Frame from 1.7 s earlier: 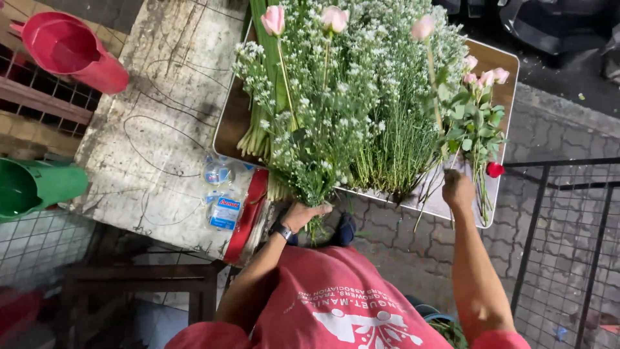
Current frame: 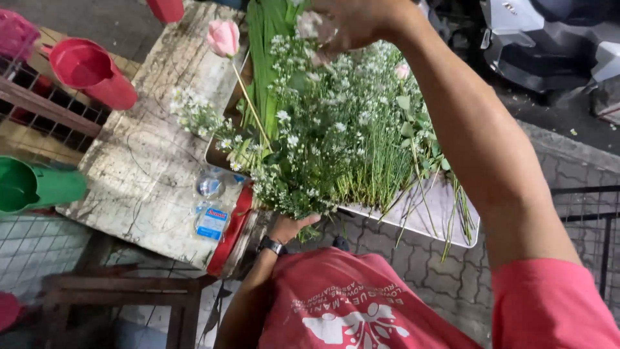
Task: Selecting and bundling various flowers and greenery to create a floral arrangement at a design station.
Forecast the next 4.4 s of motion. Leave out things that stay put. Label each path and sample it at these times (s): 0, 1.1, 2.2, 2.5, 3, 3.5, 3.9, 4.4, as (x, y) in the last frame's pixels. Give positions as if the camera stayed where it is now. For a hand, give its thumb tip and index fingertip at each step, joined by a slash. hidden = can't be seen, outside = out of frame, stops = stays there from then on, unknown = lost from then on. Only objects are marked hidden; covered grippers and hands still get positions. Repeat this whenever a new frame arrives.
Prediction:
bouquet of pink roses, white filler flowers and leaves: (286, 136) (301, 132) (284, 138) (285, 142) (287, 143) (287, 146) (288, 150) (284, 144)
long-stemmed pale pink rose: (315, 92) hidden (292, 137) (282, 138) (296, 145) (289, 145) stops
left hand: (318, 216)/(301, 223) (327, 216)/(319, 220) (318, 192)/(313, 210) (314, 194)/(310, 208) (316, 200)/(311, 210) (313, 209)/(309, 212) (314, 207)/(308, 218) (316, 198)/(308, 214)

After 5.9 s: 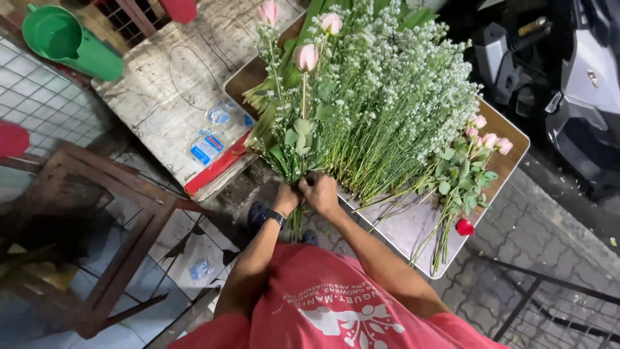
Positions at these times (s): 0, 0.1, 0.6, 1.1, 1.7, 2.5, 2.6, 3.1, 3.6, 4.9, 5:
bouquet of pink roses, white filler flowers and leaves: (295, 121) (295, 118) (288, 103) (279, 104) (284, 125) (290, 128) (278, 126) (283, 122) (249, 96) (268, 113) (267, 112)
long-stemmed pale pink rose: (303, 126) (308, 123) (299, 111) (286, 109) (292, 137) (291, 147) (281, 146) (278, 135) (241, 114) (260, 108) (258, 107)
left hand: (304, 190)/(304, 196) (306, 191)/(304, 197) (309, 182)/(305, 190) (301, 177)/(295, 187) (299, 187)/(289, 189) (299, 195)/(291, 183) (292, 194)/(288, 185) (285, 184)/(281, 171) (273, 175)/(259, 189) (302, 170)/(294, 191) (303, 167)/(295, 190)
right hand: (297, 184)/(301, 186) (300, 182)/(303, 184) (295, 173)/(300, 173) (280, 171)/(288, 172) (294, 40)/(298, 20) outside (291, 36)/(269, 10) (224, 41)/(219, 35) outside (294, 212)/(296, 213) (294, 212)/(301, 214)

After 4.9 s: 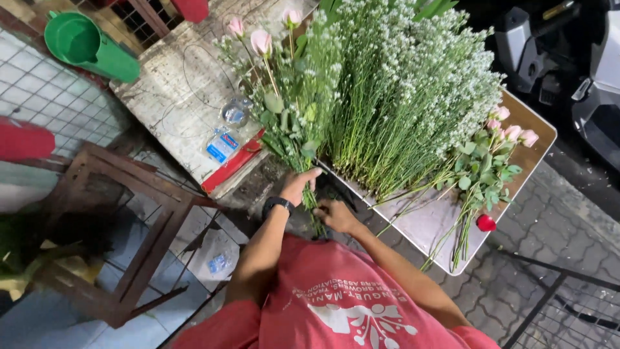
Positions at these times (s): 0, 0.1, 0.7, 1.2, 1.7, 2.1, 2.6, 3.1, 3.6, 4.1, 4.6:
bouquet of pink roses, white filler flowers and leaves: (286, 111) (285, 111) (285, 107) (290, 106) (293, 105) (283, 103) (299, 104) (293, 100) (300, 83) (314, 91) (277, 67)
long-stemmed pale pink rose: (279, 107) (276, 106) (283, 108) (290, 108) (292, 107) (284, 109) (301, 104) (290, 92) (300, 75) (312, 96) (274, 66)
left hand: (322, 169)/(314, 190) (322, 166)/(315, 189) (318, 161)/(313, 181) (326, 165)/(317, 177) (329, 169)/(321, 180) (322, 165)/(320, 178) (332, 173)/(327, 175) (320, 136)/(314, 157) (326, 123)/(319, 142) (330, 174)/(318, 185) (309, 152)/(301, 155)
right hand: (314, 210)/(316, 210) (314, 209)/(320, 212) (314, 215)/(322, 211) (321, 210)/(323, 208) (327, 208)/(327, 203) (323, 205)/(328, 201) (323, 209)/(327, 213) (347, 191)/(350, 198) (354, 219)/(355, 227) (317, 183)/(325, 163) (296, 169)/(300, 168)

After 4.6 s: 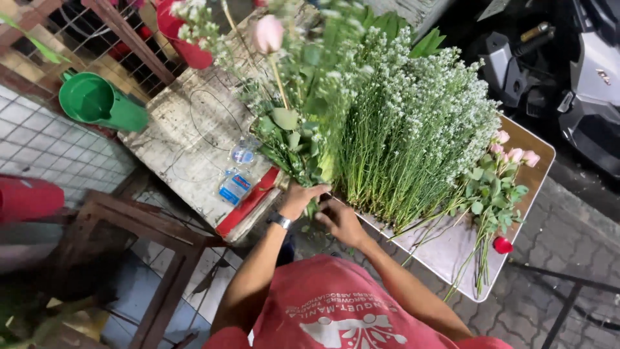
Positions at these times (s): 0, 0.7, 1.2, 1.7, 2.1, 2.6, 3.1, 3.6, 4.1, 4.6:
bouquet of pink roses, white filler flowers and leaves: (291, 116) (319, 114) (323, 114) (330, 116) (327, 117) (324, 114) (337, 114) (332, 137) (345, 150) (333, 134)
long-stemmed pale pink rose: (288, 116) (315, 119) (314, 113) (336, 121) (329, 118) (317, 111) (345, 124) (336, 155) (362, 148) (332, 136)
left hand: (327, 194)/(319, 198) (328, 196)/(326, 180) (337, 180)/(325, 192) (331, 185)/(324, 190) (333, 182)/(327, 183) (328, 172)/(319, 186) (327, 191)/(323, 198) (335, 204)/(335, 205) (367, 210)/(360, 215) (352, 189)/(343, 206)
right hand: (318, 214)/(321, 212) (323, 213)/(322, 217) (316, 208)/(321, 208) (314, 215)/(318, 219) (311, 212)/(315, 212) (317, 201)/(323, 206) (311, 191)/(317, 198) (335, 214)/(345, 210) (355, 162)/(357, 164) (343, 167)/(347, 174)

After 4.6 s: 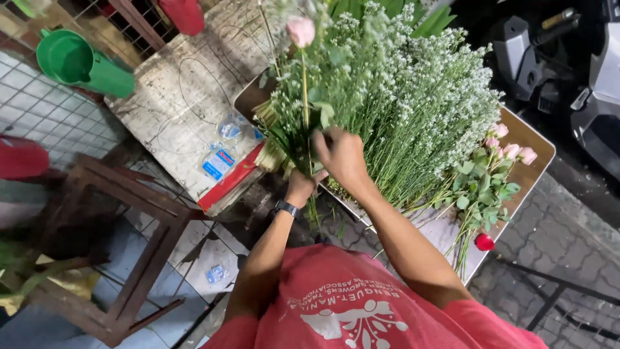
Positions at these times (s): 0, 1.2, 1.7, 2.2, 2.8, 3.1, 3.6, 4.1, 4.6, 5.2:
bouquet of pink roses, white filler flowers and leaves: (308, 107) (317, 77) (360, 80) (380, 100) (378, 147) (333, 98) (289, 87) (288, 114) (286, 131) (315, 120)
long-stemmed pale pink rose: (306, 109) (310, 83) (358, 80) (413, 76) (429, 148) (335, 111) (286, 90) (292, 117) (290, 151) (308, 130)
left hand: (326, 168)/(316, 184) (319, 159)/(307, 161) unknown
right hand: (313, 143)/(319, 151) (307, 174)/(312, 178) (292, 165)/(297, 164) (291, 158)/(298, 165) (270, 95)/(272, 94) (164, 210)/(161, 208) (289, 185)/(296, 188) (294, 205)/(295, 210) (302, 233)/(303, 237) (430, 193)/(434, 198)

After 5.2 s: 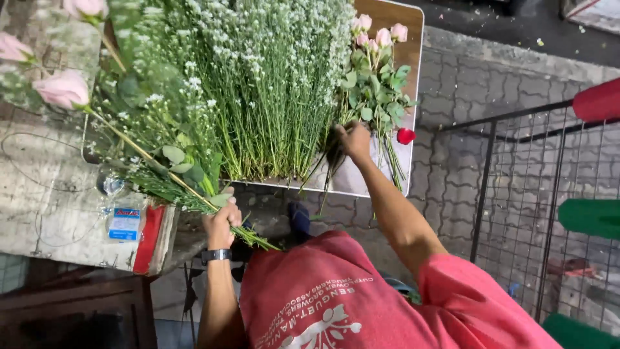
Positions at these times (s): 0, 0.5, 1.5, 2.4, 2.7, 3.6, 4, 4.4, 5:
bouquet of pink roses, white filler flowers and leaves: (150, 145) (147, 145) (151, 145) (180, 152) (156, 159) (158, 161) (163, 160) (148, 160) (145, 153)
long-stemmed pale pink rose: (150, 160) (144, 168) (155, 150) (179, 157) (155, 172) (164, 169) (173, 168) (156, 170) (150, 164)
long-stemmed pale pink rosebud: hidden (372, 107) (364, 75) (218, 141) (221, 151) (203, 153) (208, 151) (202, 150) (220, 150)
left hand: (236, 201)/(237, 198) (231, 207)/(233, 202) (217, 193)/(218, 214) (229, 226)/(219, 218) (216, 218)/(210, 230) (202, 227)/(205, 234) (210, 221)/(214, 221) (199, 221)/(187, 234) (195, 210)/(184, 233)
right hand: (332, 128)/(340, 130) (359, 127)/(366, 125) (347, 129)/(355, 116) (219, 206)/(220, 200) (217, 207)/(217, 203) (199, 206)/(203, 208) (205, 205)/(206, 207) (197, 207)/(203, 207) (202, 199)/(207, 201)

